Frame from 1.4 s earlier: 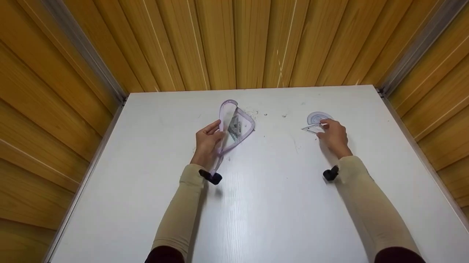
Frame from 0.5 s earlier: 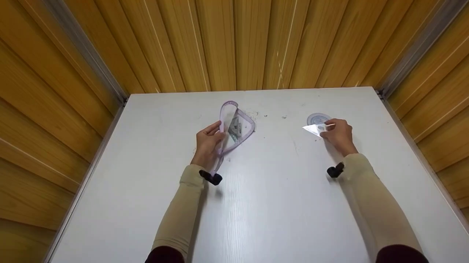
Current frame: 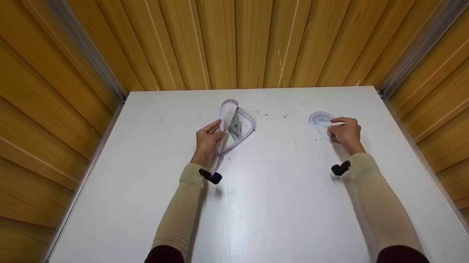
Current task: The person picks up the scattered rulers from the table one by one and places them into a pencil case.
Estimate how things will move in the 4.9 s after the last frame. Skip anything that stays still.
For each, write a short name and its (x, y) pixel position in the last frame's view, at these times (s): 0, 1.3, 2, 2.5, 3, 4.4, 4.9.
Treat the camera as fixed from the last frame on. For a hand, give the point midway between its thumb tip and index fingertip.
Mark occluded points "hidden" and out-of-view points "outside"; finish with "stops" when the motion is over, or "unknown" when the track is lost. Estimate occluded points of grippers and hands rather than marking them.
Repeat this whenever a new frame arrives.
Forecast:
clear triangular set square: (322, 128) (318, 125) (306, 120) (295, 120) (279, 120) (246, 121) (240, 124)
right hand: (333, 128) (329, 121) (316, 118) (307, 118) (291, 118) (257, 123) (252, 126)

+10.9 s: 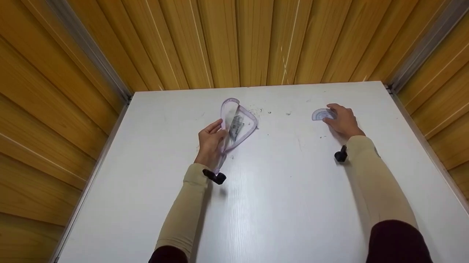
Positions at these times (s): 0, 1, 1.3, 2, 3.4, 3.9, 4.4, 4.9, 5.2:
bluish clear semicircular protractor: (324, 115) (323, 115) (326, 117) (334, 116) (327, 107) (315, 108) (305, 111) (292, 113) (284, 113)
right hand: (330, 115) (335, 116) (339, 115) (347, 116) (340, 105) (328, 107) (318, 109) (305, 110) (298, 111)

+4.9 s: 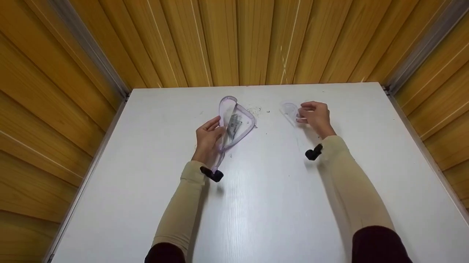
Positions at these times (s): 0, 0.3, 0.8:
bluish clear semicircular protractor: (291, 113) (283, 113) (271, 114)
right hand: (304, 110) (296, 111) (283, 113)

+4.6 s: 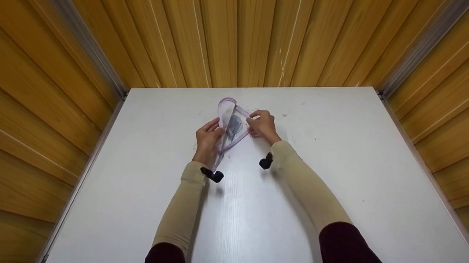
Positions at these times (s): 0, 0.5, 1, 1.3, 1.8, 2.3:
right hand: (253, 121) (255, 119) (263, 114) (268, 114) (287, 115) (308, 117)

